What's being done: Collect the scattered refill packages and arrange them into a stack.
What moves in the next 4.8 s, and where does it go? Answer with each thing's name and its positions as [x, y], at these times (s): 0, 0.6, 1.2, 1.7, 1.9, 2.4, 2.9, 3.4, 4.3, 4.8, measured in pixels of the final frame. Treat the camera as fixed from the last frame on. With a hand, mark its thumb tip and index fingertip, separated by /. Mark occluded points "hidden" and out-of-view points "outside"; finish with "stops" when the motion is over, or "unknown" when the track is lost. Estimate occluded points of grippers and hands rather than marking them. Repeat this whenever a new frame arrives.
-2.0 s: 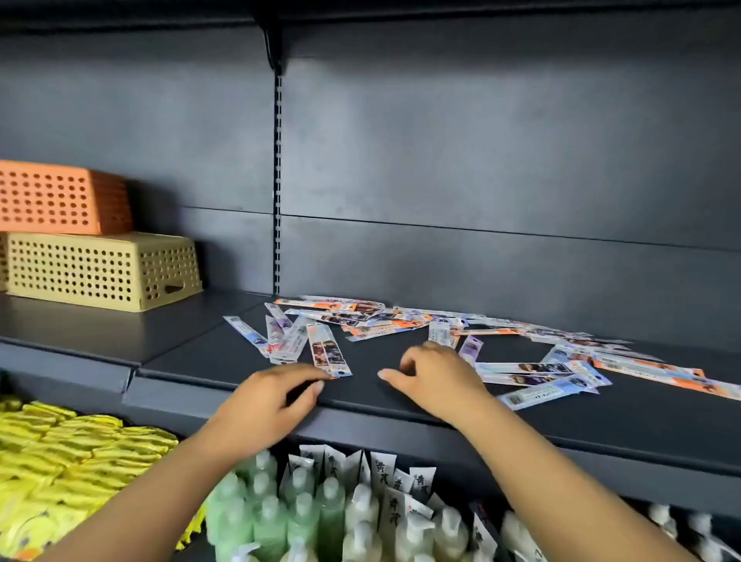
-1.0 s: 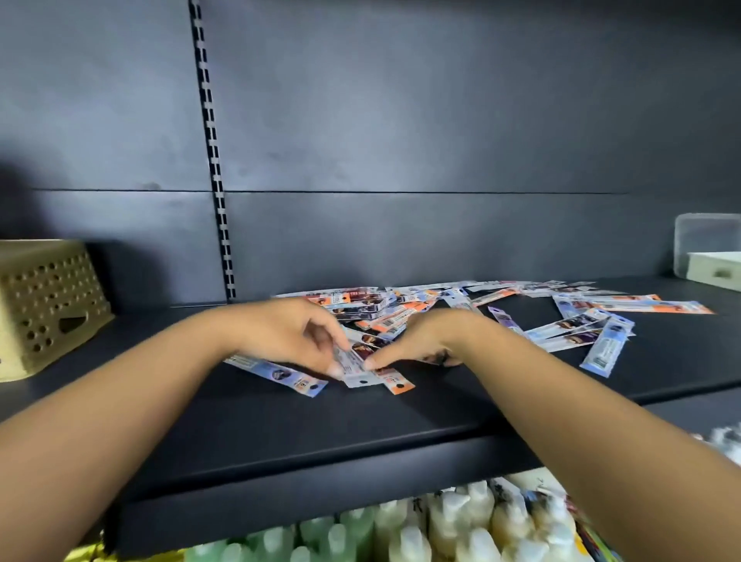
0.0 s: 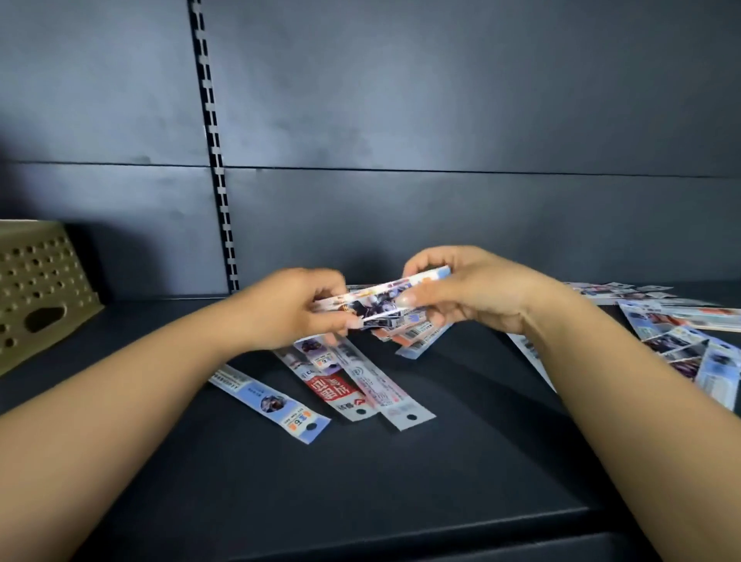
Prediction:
stack of refill packages: [365, 301] [285, 257] [308, 278] [267, 239] [280, 240] [315, 266] [333, 286] [335, 295] [250, 244] [267, 263]
red-label refill packages: [353, 380] [312, 371] [368, 330] [339, 260] [352, 214] [333, 272] [315, 288] [315, 300] hidden hidden
light blue refill package: [266, 401] [266, 401] [266, 401] [266, 401] [266, 401] [266, 401] [266, 401] [266, 401] [236, 404] [307, 314]
left hand: [359, 322]/[340, 319] [306, 272]/[302, 297] [335, 303]/[324, 327] [304, 265]/[305, 269] [322, 253]/[331, 257] [345, 252]/[359, 252] [381, 316]/[381, 293] [384, 341]/[392, 332] [286, 264]/[290, 263] [302, 284]/[312, 285]
right hand: [395, 306]/[403, 287] [282, 365]/[315, 342] [349, 345]/[346, 329] [413, 226]/[424, 246] [376, 195]/[369, 207] [331, 234]/[323, 229] [311, 247]/[287, 254] [291, 281]/[280, 271] [234, 417]/[294, 406] [315, 270]/[321, 301]

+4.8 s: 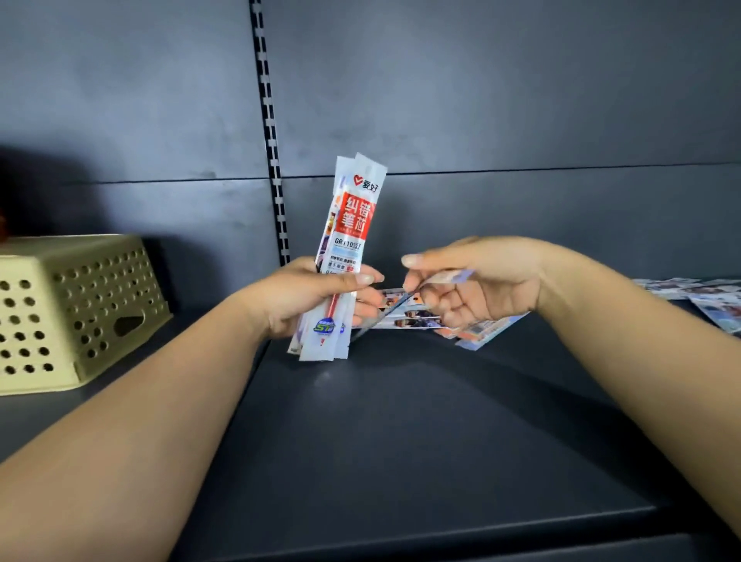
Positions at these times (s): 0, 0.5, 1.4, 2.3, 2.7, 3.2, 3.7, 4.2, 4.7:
stack of refill packages: [339, 261] [368, 248] [378, 270] [346, 259] [361, 240] [373, 286] [360, 267] [315, 209] [356, 259]
light blue refill package: [408, 299] [401, 269] [385, 275] hidden hidden hidden hidden hidden hidden
bunch of blue refill packages: [405, 315] [405, 315] [405, 315] [419, 325] [417, 317] [442, 312] [424, 226] [455, 216] [401, 258]
left hand: [372, 280]/[383, 281] [410, 294]/[420, 284] [419, 300]/[416, 292] [380, 276]/[374, 283] [389, 269]/[391, 261] [398, 339]/[406, 320] [412, 279]/[407, 255] [368, 205]/[363, 208] [407, 283]/[415, 255]
right hand: [397, 262]/[406, 291] [415, 199]/[404, 215] [389, 242]/[386, 238] [421, 335]/[428, 322] [427, 325]/[428, 311] [433, 309]/[425, 307] [436, 193]/[429, 200] [442, 191]/[449, 193] [405, 239]/[394, 234]

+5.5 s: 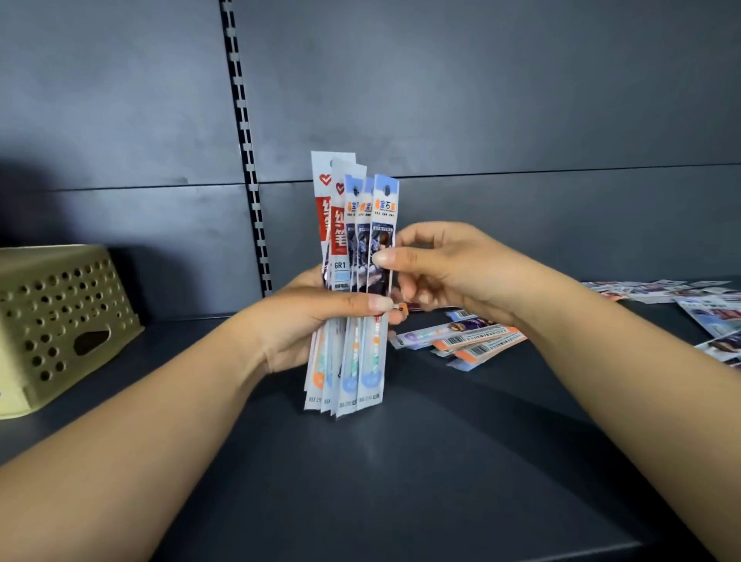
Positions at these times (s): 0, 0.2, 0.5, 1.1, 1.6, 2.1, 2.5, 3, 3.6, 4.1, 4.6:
stack of refill packages: [350, 287] [365, 285] [380, 280] [371, 284] [432, 270] [402, 236] [409, 255] [409, 264] [434, 241] [451, 290] [449, 285]
orange refill package: [472, 338] [472, 338] [472, 338] [472, 338] [510, 316] [526, 271] [539, 277] [530, 325] [534, 301] [599, 321] [597, 312]
orange barcode refill package: [490, 346] [490, 346] [490, 346] [490, 346] [490, 346] [490, 346] [490, 346] [497, 342] [475, 327] [489, 353] [489, 341]
left hand: [403, 334]/[407, 280] [407, 329]/[416, 300] [433, 331]/[421, 311] [412, 313]/[411, 310] [465, 294]/[460, 292] [433, 256]/[429, 257] [441, 275]/[439, 282] [442, 280]/[439, 287] [486, 276]/[468, 279] [483, 347]/[481, 316] [480, 345]/[475, 307]
right hand: [368, 259]/[382, 264] [369, 253]/[373, 231] [386, 247]/[375, 251] [490, 312]/[473, 296] [492, 349]/[484, 328] [493, 293]/[512, 306] [515, 295]/[519, 298] [524, 355]/[507, 324] [513, 327]/[534, 321] [526, 353]/[541, 348] [550, 328]/[527, 321]

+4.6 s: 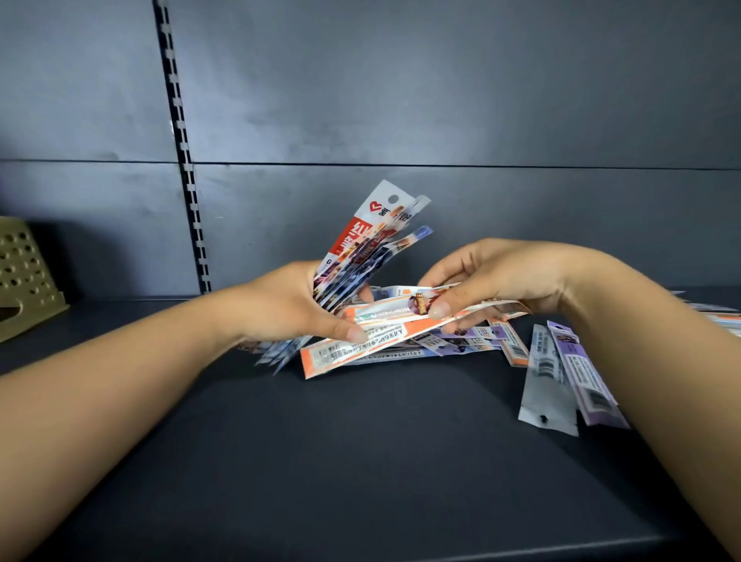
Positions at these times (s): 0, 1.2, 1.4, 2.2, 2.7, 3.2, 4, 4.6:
stack of refill packages: [345, 275] [321, 246] [342, 262] [296, 258] [291, 241] [353, 276] [252, 249] [258, 248]
orange refill package: [411, 305] [364, 233] [356, 247] hidden hidden hidden hidden hidden
orange barcode refill package: [388, 336] [390, 287] [373, 300] hidden hidden hidden hidden hidden
blue refill package: hidden hidden hidden [385, 300] [436, 258] [403, 289] hidden hidden
purple refill package: [422, 330] [422, 330] [422, 330] [422, 330] [422, 330] [375, 328] [329, 326] [360, 292]
left hand: [369, 340]/[376, 300] [378, 293]/[393, 259] [394, 318]/[396, 273] [336, 289]/[341, 264] [340, 262]/[319, 254] [407, 328]/[428, 291] [283, 280]/[292, 258] [296, 275]/[287, 260]
right hand: [437, 325]/[419, 316] [369, 250]/[366, 251] [364, 255]/[367, 250] [400, 311]/[410, 308] [424, 215]/[416, 231] [389, 197]/[411, 217] [310, 364]/[304, 316] [362, 229]/[364, 256]

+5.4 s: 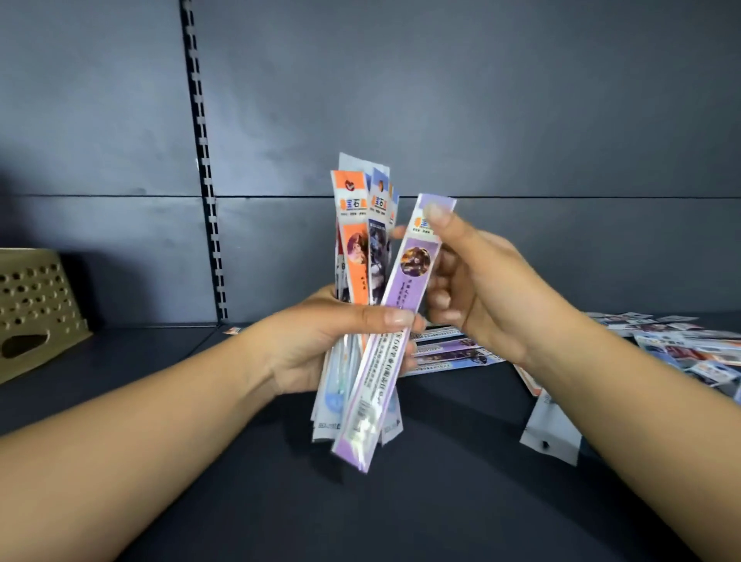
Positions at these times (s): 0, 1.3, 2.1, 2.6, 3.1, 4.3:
stack of refill packages: [359, 295] [350, 294] [320, 254] [366, 307] [379, 314] [403, 307]
purple and blue refill packages: [452, 353] [418, 361] [417, 348] [421, 295] [406, 310] hidden
left hand: [416, 348]/[433, 323] [393, 340]/[388, 313] [378, 292]/[371, 291] [405, 357]/[407, 316] [417, 362]/[430, 312] [459, 360]/[453, 315]
right hand: [418, 220]/[392, 247] [446, 363]/[441, 343] [425, 360]/[433, 355] [417, 247]/[402, 303] [402, 267]/[397, 276] [385, 235]/[375, 251]

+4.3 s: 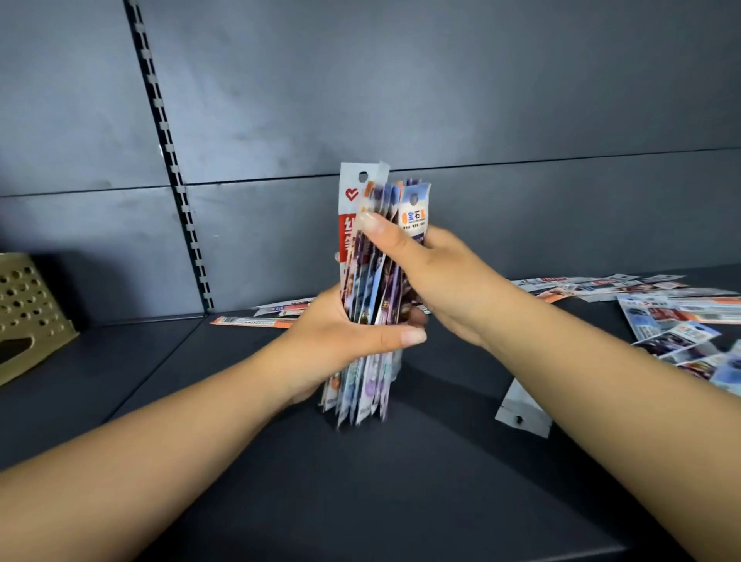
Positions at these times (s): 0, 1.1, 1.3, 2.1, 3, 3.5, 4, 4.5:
stack of refill packages: [373, 295] [398, 295] [394, 296] [222, 258] [194, 271] [196, 271] [193, 275] [192, 276]
bunch of orange and white refill packages: [266, 315] [266, 315] [266, 315] [266, 315] [337, 304] [334, 310] [321, 266] [321, 171]
left hand: [431, 345]/[426, 298] [437, 378]/[452, 337] [436, 377]/[439, 359] [264, 312]/[266, 280] [236, 300]/[233, 285] [238, 301]/[236, 285] [240, 305]/[234, 287] [232, 303]/[233, 287]
right hand: [348, 223]/[340, 241] [345, 266]/[357, 232] [346, 251]/[361, 236] [184, 237]/[185, 219] [348, 298]/[358, 298] [333, 330]/[342, 317] [324, 284]/[326, 278] [323, 189]/[317, 180]

